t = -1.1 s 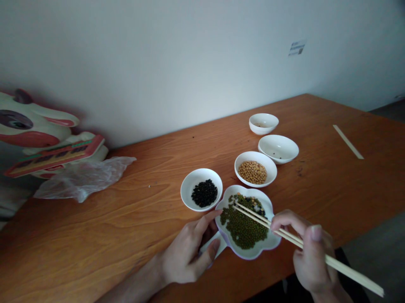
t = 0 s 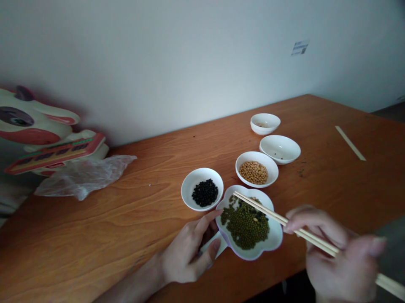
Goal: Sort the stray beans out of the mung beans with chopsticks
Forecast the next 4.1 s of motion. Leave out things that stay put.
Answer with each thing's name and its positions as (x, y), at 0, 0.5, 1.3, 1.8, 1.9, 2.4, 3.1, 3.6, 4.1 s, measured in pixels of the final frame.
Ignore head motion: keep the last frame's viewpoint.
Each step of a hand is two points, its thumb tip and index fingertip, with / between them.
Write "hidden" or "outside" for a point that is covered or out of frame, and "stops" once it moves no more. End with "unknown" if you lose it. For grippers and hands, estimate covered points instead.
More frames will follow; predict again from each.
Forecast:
pair of wooden chopsticks: (318, 241) (314, 247) (316, 243) (312, 244) (310, 243) (307, 243) (306, 243) (320, 247) (313, 247)
right hand: (384, 244)/(289, 232) (330, 230)/(281, 236) (340, 234)/(285, 235) (323, 228)/(280, 235) (322, 229)/(279, 235) (319, 228)/(276, 233) (368, 244)/(275, 231) (359, 238)/(294, 238) (325, 232)/(282, 238)

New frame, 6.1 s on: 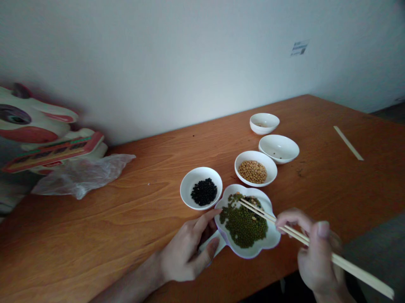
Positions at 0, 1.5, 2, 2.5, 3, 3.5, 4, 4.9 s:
pair of wooden chopsticks: (310, 243) (317, 248) (311, 246) (301, 243) (302, 245) (313, 245) (320, 243) (311, 244)
right hand: (319, 226)/(278, 230) (336, 238)/(284, 236) (327, 235)/(279, 235) (315, 232)/(274, 235) (317, 231)/(274, 236) (375, 250)/(283, 235) (381, 244)/(296, 237) (321, 228)/(278, 232)

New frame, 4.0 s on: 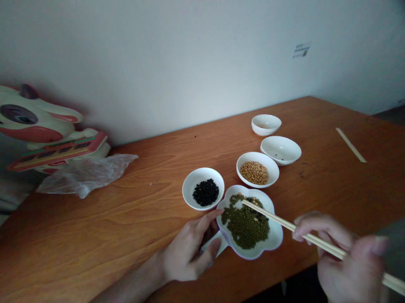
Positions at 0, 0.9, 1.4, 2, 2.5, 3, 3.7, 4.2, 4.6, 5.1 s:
pair of wooden chopsticks: (323, 245) (313, 246) (309, 243) (313, 245) (318, 249) (316, 247) (314, 246) (312, 246) (299, 243) (318, 227)
right hand: (385, 246)/(298, 239) (324, 230)/(280, 233) (320, 227)/(279, 232) (323, 229)/(282, 235) (339, 237)/(285, 238) (329, 231)/(283, 235) (326, 230)/(282, 235) (363, 247)/(283, 237) (347, 241)/(264, 227) (340, 214)/(317, 211)

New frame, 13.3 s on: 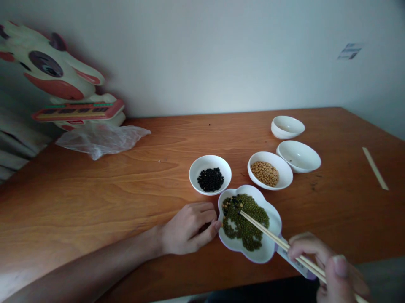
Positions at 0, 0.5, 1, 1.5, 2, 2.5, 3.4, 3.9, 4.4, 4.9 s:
pair of wooden chopsticks: (304, 255) (294, 260) (292, 262) (300, 265) (296, 263) (295, 263) (301, 268) (303, 271) stops

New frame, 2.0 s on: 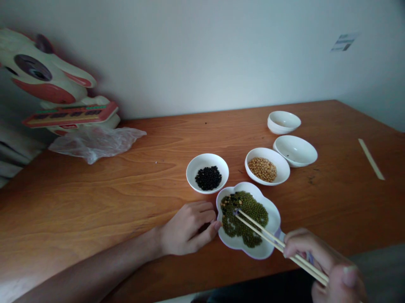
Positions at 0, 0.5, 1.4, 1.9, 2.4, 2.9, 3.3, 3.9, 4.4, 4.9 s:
pair of wooden chopsticks: (294, 257) (294, 257) (299, 261) (301, 264) (304, 265) (302, 265) (304, 265) (300, 264) (303, 264) (307, 267)
right hand: (357, 280)/(289, 263) (341, 272)/(285, 259) (343, 273)/(285, 262) (355, 287)/(285, 263) (347, 274)/(287, 264) (355, 282)/(286, 265) (342, 267)/(287, 264) (354, 286)/(280, 260) (348, 272)/(283, 260) (366, 293)/(286, 265)

